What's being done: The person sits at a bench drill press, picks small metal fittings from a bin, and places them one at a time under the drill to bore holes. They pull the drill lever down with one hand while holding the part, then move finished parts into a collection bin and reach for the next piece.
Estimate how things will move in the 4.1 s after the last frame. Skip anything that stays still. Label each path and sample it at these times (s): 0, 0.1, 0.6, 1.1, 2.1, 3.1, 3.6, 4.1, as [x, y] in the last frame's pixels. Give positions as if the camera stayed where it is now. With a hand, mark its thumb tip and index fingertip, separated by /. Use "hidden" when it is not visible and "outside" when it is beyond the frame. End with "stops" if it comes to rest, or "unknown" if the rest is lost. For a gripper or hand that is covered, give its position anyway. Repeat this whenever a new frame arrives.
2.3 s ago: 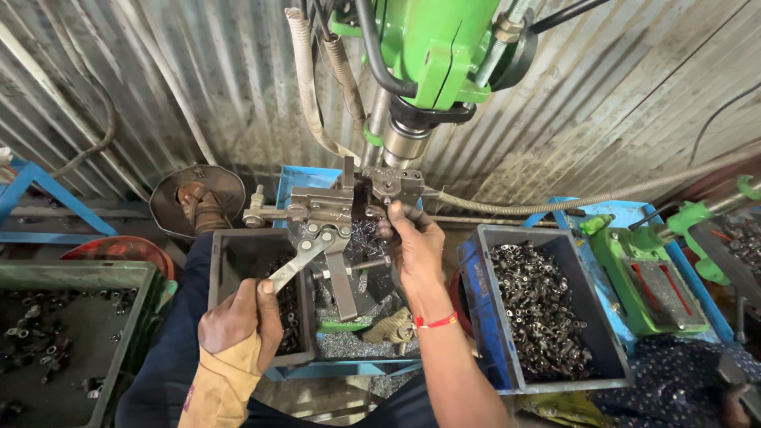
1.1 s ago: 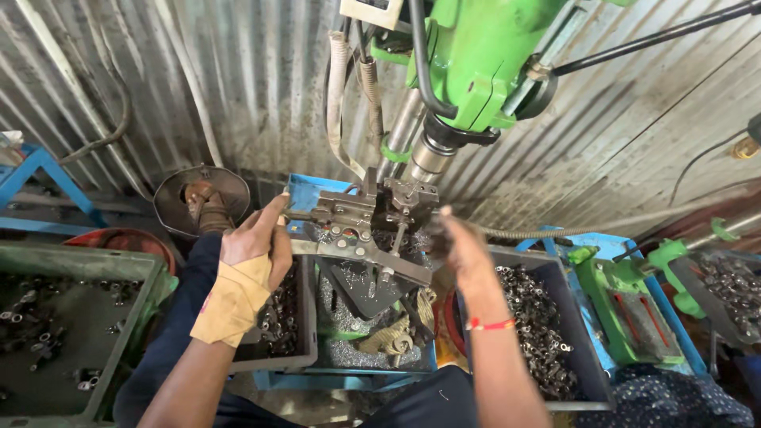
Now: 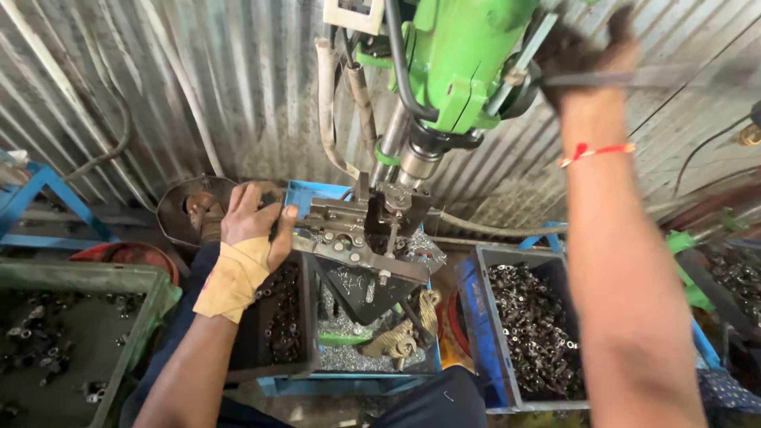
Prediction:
silver toggle clamp lever: [302, 244] [302, 243] [300, 245] [298, 246] [298, 274] [297, 274] [277, 283] [277, 283]
black spoked drill feed handle: [630, 78] [574, 74] [598, 106] [596, 121] [557, 66] stops
steel drill chuck and spindle: [417, 163] [414, 168] [412, 177] [421, 178] [417, 161] stops
small dark metal fitting: hidden hidden hidden hidden hidden [415, 250] [418, 260] [376, 227]
left hand: [292, 210]/[286, 209] [293, 210]/[285, 210] [291, 211]/[283, 208] [290, 211]/[284, 211] [272, 284]/[273, 296] [267, 285]/[267, 301] [330, 244]/[314, 203] [212, 264]/[218, 255]
right hand: [626, 15]/[588, 1] outside [760, 154]/[705, 115] [759, 187]/[698, 163] [406, 227]/[397, 226] [423, 254]/[421, 247] [432, 253]/[423, 245] [393, 232]/[389, 226]

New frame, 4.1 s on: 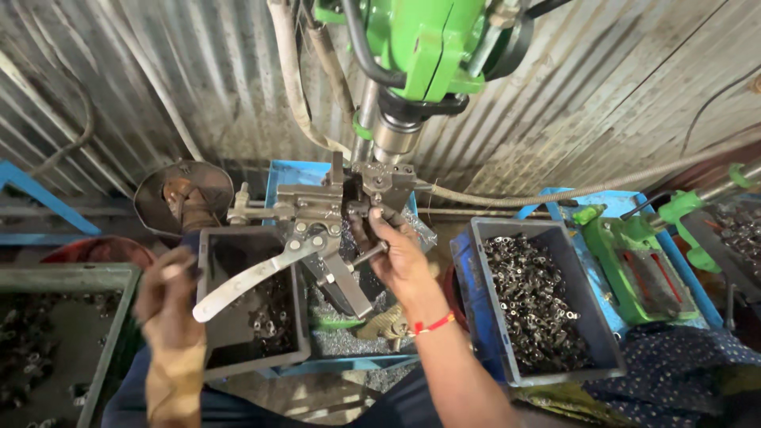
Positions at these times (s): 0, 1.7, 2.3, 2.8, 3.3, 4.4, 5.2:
silver toggle clamp lever: [252, 277] [278, 237] [273, 239] [272, 239] [274, 238] [282, 275] [282, 275]
black spoked drill feed handle: [549, 6] outside [617, 65] [609, 79] [599, 90] outside outside
steel drill chuck and spindle: [395, 136] [392, 151] [387, 161] [390, 162] [388, 163] [397, 133] [397, 133]
left hand: [177, 263]/[185, 252] [260, 201]/[249, 201] [253, 200]/[246, 200] [255, 200]/[246, 200] [256, 201]/[247, 201] [274, 307]/[259, 294] [274, 306]/[259, 293]
right hand: [377, 214]/[374, 207] outside outside outside/[758, 91] outside/[706, 126] [362, 256]/[356, 240] [387, 213]/[380, 211]

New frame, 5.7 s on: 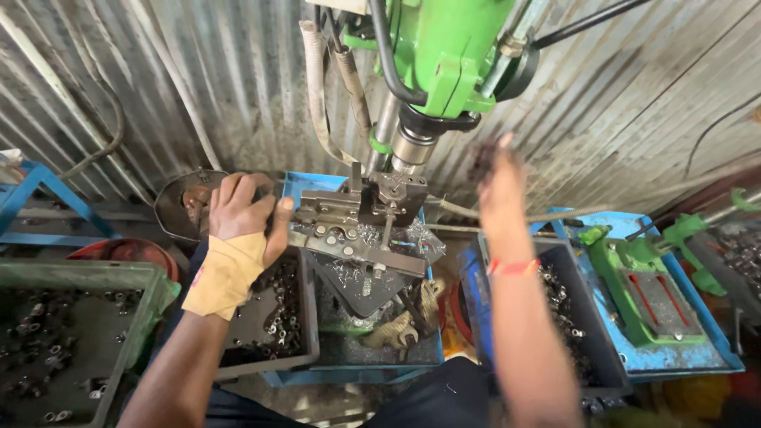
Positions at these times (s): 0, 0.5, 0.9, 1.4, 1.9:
black spoked drill feed handle: [589, 21] [603, 27] [603, 86] [596, 97] [582, 139]
steel drill chuck and spindle: [411, 149] [404, 165] [407, 168] [409, 170] [404, 174]
right hand: [501, 141]/[487, 143] outside outside/[714, 106] [751, 178]/[680, 159] [713, 211]/[667, 165]

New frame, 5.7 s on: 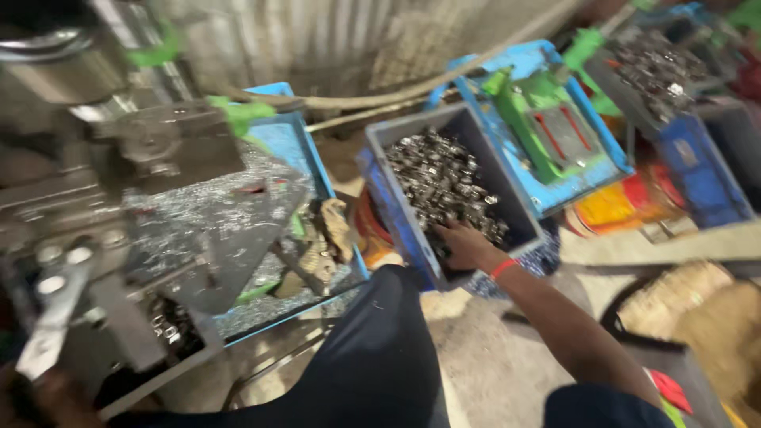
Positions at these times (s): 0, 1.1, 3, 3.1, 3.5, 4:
handful of small metal fittings: [441, 244] [478, 208] [235, 208] stops
right hand: [444, 263]/[436, 225] [469, 223]/[467, 209] [416, 200]/[419, 165] [412, 199]/[415, 166] [416, 201]/[414, 167] [447, 170]/[447, 159]

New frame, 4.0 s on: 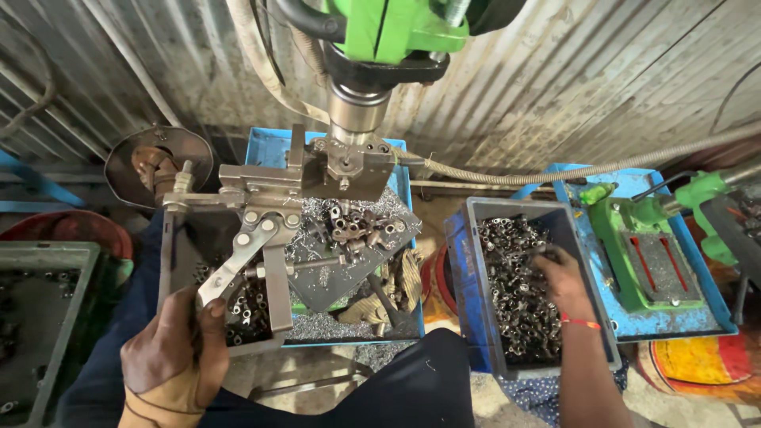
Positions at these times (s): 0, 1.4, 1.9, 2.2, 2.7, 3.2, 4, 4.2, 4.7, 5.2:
silver toggle clamp lever: [230, 270] [235, 271] [220, 235] [229, 226] [231, 224] [230, 225] [231, 225] [226, 231] [233, 265] [238, 264]
black spoked drill feed handle: hidden outside outside outside outside [639, 17] [606, 56] [601, 9] outside outside
steel drill chuck and spindle: [356, 113] [356, 113] [356, 113] [366, 112] [240, 167] [288, 163] [309, 151] [341, 132] [376, 103] [376, 103]
small dark metal fitting: [542, 254] [352, 203] hidden hidden hidden hidden hidden hidden hidden hidden
left hand: [213, 303]/[201, 294] [229, 302]/[210, 289] [199, 197]/[187, 183] [209, 189]/[199, 187] [209, 184]/[200, 185] [208, 185]/[199, 186] [210, 186]/[200, 187] [199, 194]/[197, 178] [223, 300]/[207, 290] [226, 297]/[210, 291]
right hand: [531, 260]/[533, 249] [368, 218]/[374, 194] [509, 71]/[492, 76] outside outside outside outside [689, 210]/[636, 167] [372, 180]/[364, 183] [363, 235]/[367, 212]

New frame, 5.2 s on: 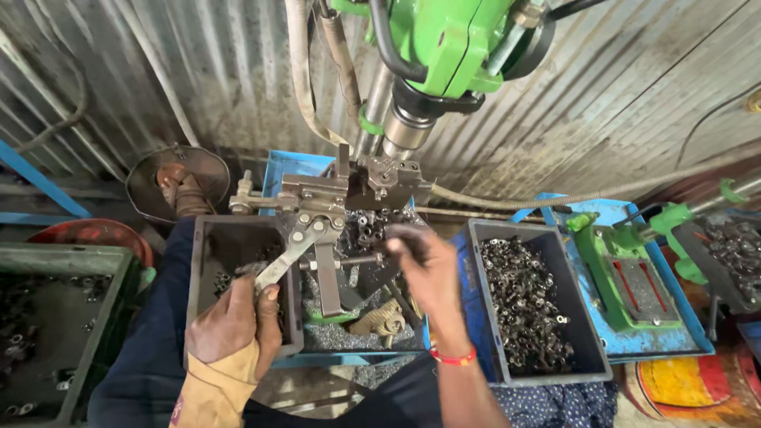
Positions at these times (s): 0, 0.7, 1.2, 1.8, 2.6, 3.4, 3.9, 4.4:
silver toggle clamp lever: [283, 263] [283, 261] [278, 227] [277, 227] [278, 227] [276, 228] [285, 259] [285, 259]
black spoked drill feed handle: [575, 7] [575, 7] [575, 7] [632, 36] [619, 80] [603, 133] [581, 2] [581, 2]
steel drill chuck and spindle: [407, 131] [407, 131] [407, 131] [391, 150] [401, 156] [399, 158] [403, 131] [403, 131]
left hand: [272, 292]/[257, 286] [272, 290]/[257, 287] [267, 191]/[258, 189] [262, 193]/[255, 193] [263, 190]/[254, 190] [258, 192]/[255, 188] [271, 296]/[257, 279] [272, 292]/[260, 279]
right hand: [388, 243]/[391, 223] [386, 212]/[387, 202] [532, 97]/[500, 93] outside outside/[746, 118] [723, 201]/[665, 173] [396, 199]/[387, 202] [401, 220]/[402, 209]

